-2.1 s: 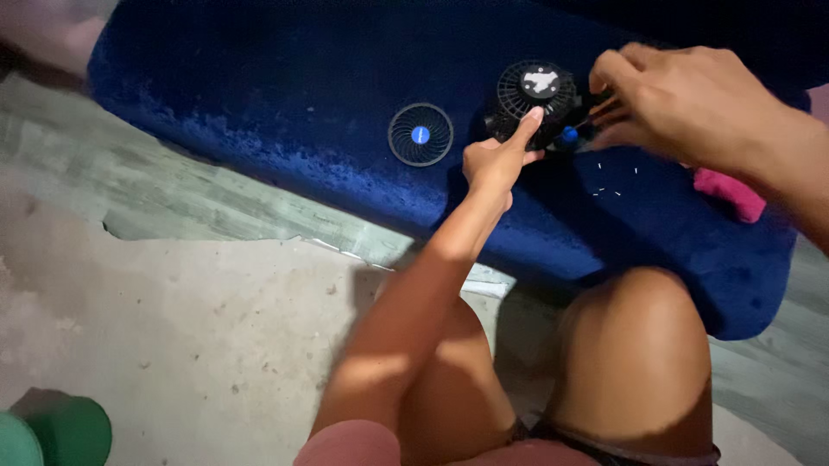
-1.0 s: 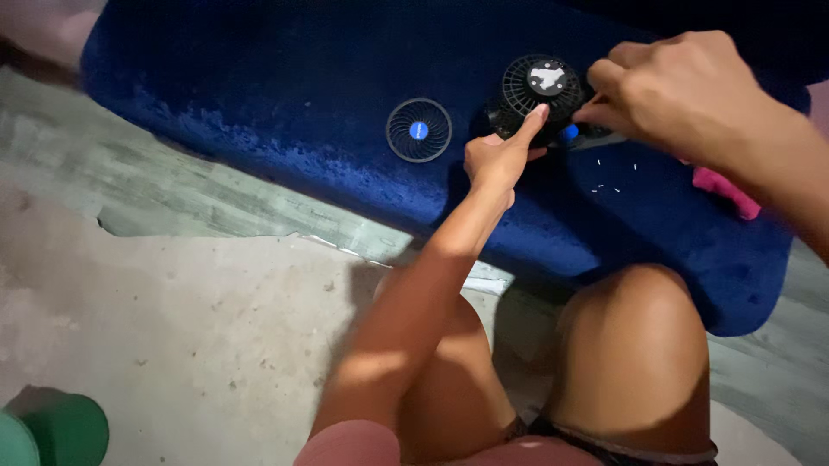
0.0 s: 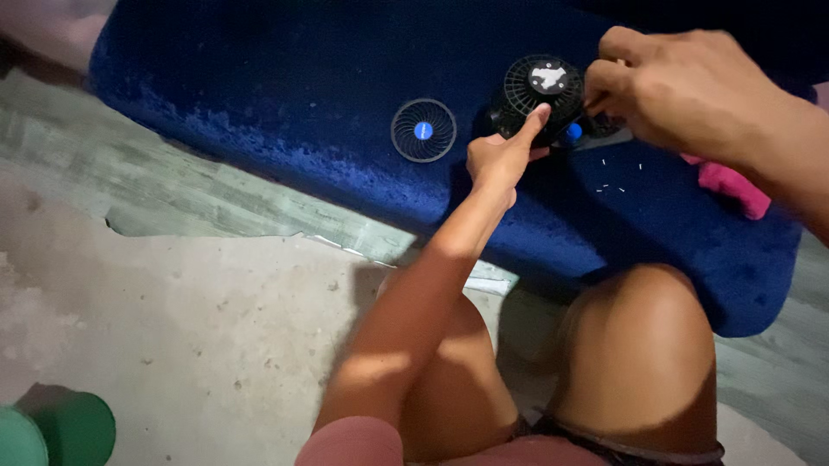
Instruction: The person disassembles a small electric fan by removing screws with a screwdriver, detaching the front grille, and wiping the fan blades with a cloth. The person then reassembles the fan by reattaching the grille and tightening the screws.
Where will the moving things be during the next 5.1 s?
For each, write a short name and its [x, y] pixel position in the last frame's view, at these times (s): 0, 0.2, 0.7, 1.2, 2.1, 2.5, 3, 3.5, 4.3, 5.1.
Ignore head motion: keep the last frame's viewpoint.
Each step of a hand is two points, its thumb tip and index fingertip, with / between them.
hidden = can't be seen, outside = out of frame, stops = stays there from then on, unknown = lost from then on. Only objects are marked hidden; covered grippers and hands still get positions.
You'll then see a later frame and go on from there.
orange-handled screwdriver: [596, 105] [601, 99] [597, 103] [601, 117] hidden hidden [642, 110] [638, 110] [694, 140] [707, 160]
left hand: [547, 108]/[539, 128] [546, 111]/[535, 136] [550, 110]/[536, 142] [542, 109]/[536, 129] [537, 112]/[529, 129] [533, 110]/[527, 126] [532, 113]/[528, 132] [535, 112]/[528, 127] [528, 117]/[525, 128] [517, 126]/[515, 132]
right hand: [615, 107]/[605, 96] [593, 112]/[608, 88] [593, 119]/[603, 86] [604, 116]/[610, 95] [595, 125]/[611, 98] [595, 139]/[600, 92] [573, 142]/[596, 102] [570, 128]/[601, 101] [613, 133]/[633, 126] [668, 181]/[681, 166]

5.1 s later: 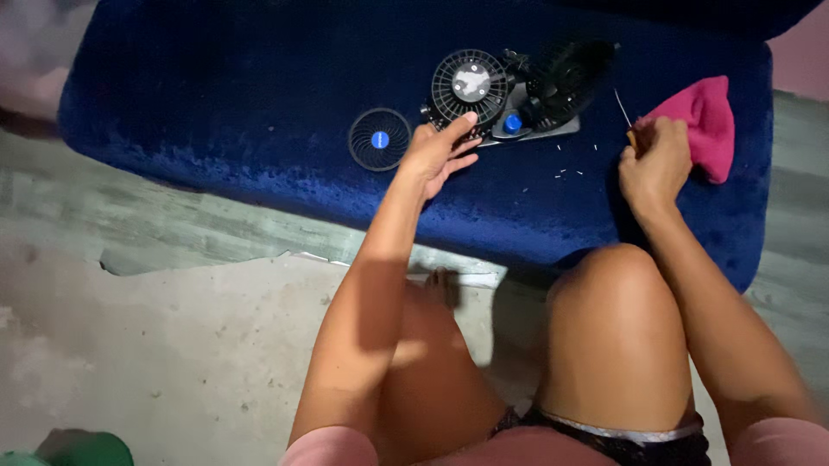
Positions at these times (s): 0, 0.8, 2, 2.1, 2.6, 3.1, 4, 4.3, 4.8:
black twin-head electric fan: [510, 93] [508, 97] [511, 98] [511, 98] [511, 98] [511, 98] [490, 87] [495, 92] [506, 83]
small silver screw: hidden hidden [562, 146] [524, 148] [494, 137] [526, 128] [511, 110] [516, 116] [514, 131]
left hand: [470, 118]/[473, 124] [469, 121]/[464, 131] [497, 178]/[500, 187] [501, 162]/[514, 168] [486, 136]/[495, 138] [447, 67]/[427, 53] [458, 123]/[454, 125] [470, 124]/[466, 133] [489, 111]/[482, 123]
right hand: [634, 152]/[644, 135] [616, 141]/[624, 127] [568, 143]/[566, 139] [537, 149]/[536, 144] [497, 135]/[497, 126] [533, 121]/[528, 120] [516, 108]/[516, 109] [518, 110]/[518, 112] [524, 131]/[525, 129]

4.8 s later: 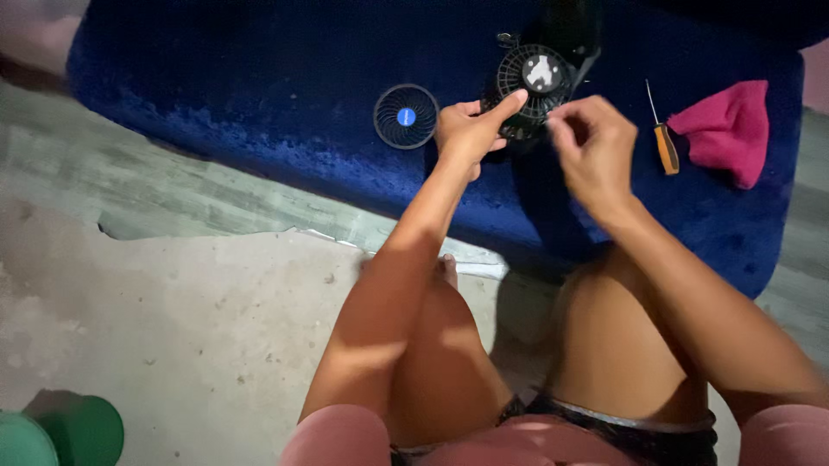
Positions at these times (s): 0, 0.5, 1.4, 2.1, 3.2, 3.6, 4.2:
black twin-head electric fan: [544, 70] [534, 65] [551, 67] [553, 55] [555, 66] stops
small silver screw: [548, 119] [575, 88] [574, 104] [560, 100] [566, 127] [560, 126] [556, 123]
left hand: [522, 97]/[511, 110] [498, 82]/[490, 102] [537, 90]/[491, 84] [556, 101]/[556, 100] [539, 74]/[525, 115] stops
right hand: [557, 120]/[559, 119] [583, 83]/[578, 85] [580, 99]/[581, 102] [567, 102]/[569, 102] [569, 127]/[576, 125] [566, 128]/[574, 121] [561, 127]/[565, 120]

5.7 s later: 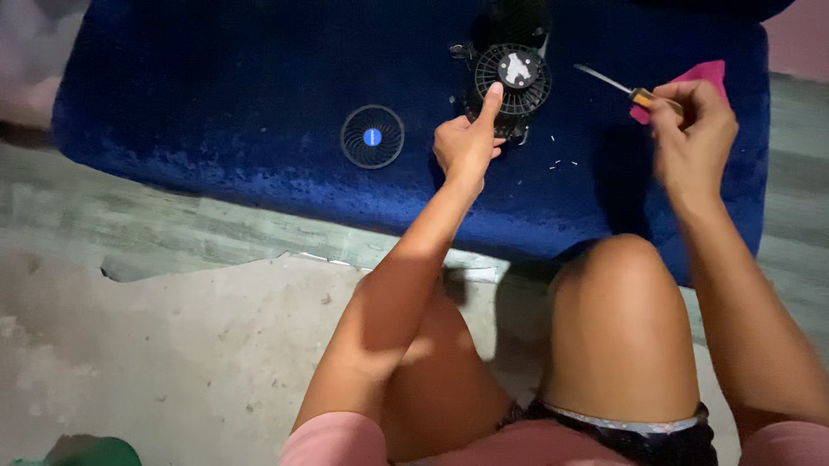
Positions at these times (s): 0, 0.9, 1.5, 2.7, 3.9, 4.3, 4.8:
orange-handled screwdriver: [635, 95] [589, 133] [590, 134] [586, 125] [566, 99] [567, 100] [570, 107]
right hand: [658, 104]/[660, 104] [601, 138]/[617, 129] [606, 140]/[617, 130] [596, 129]/[606, 116] [585, 126]/[582, 67] [575, 124]/[579, 74] [587, 130]/[586, 71]

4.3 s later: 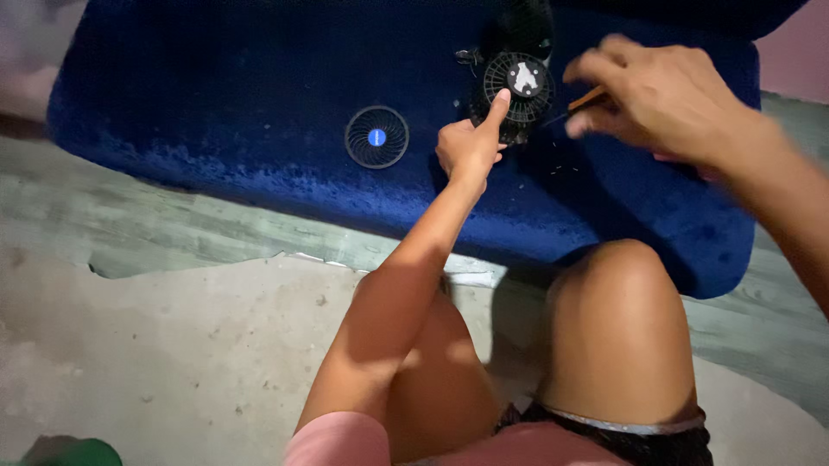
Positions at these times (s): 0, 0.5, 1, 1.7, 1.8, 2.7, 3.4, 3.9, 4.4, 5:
right hand: [581, 130]/[586, 81] [593, 135]/[593, 78] [588, 135]/[584, 79] [577, 111]/[595, 83] [579, 110]/[602, 81] [593, 122]/[583, 75] [571, 123]/[600, 96] [570, 119]/[592, 95] [568, 122]/[586, 93] [559, 125]/[585, 102]

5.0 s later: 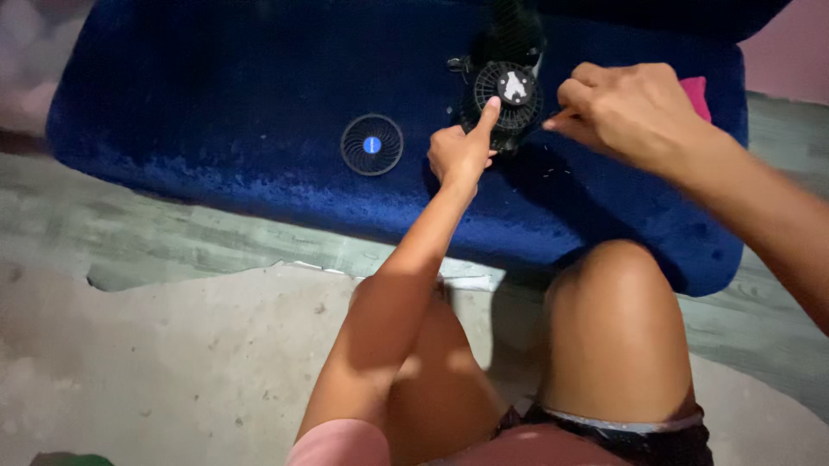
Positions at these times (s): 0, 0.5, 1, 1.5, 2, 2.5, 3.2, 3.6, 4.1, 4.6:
orange-handled screwdriver: [558, 118] [558, 119] [555, 120] [556, 119] [556, 119] [559, 120] [554, 120] [556, 125] [559, 125] [578, 122]
right hand: [549, 129]/[573, 106] [565, 126]/[567, 110] [556, 136]/[566, 110] [563, 130]/[571, 104] [553, 130]/[574, 104] [566, 125]/[575, 106] [551, 131]/[577, 108] [563, 131]/[570, 103] [555, 153]/[576, 110] [586, 115]/[612, 113]

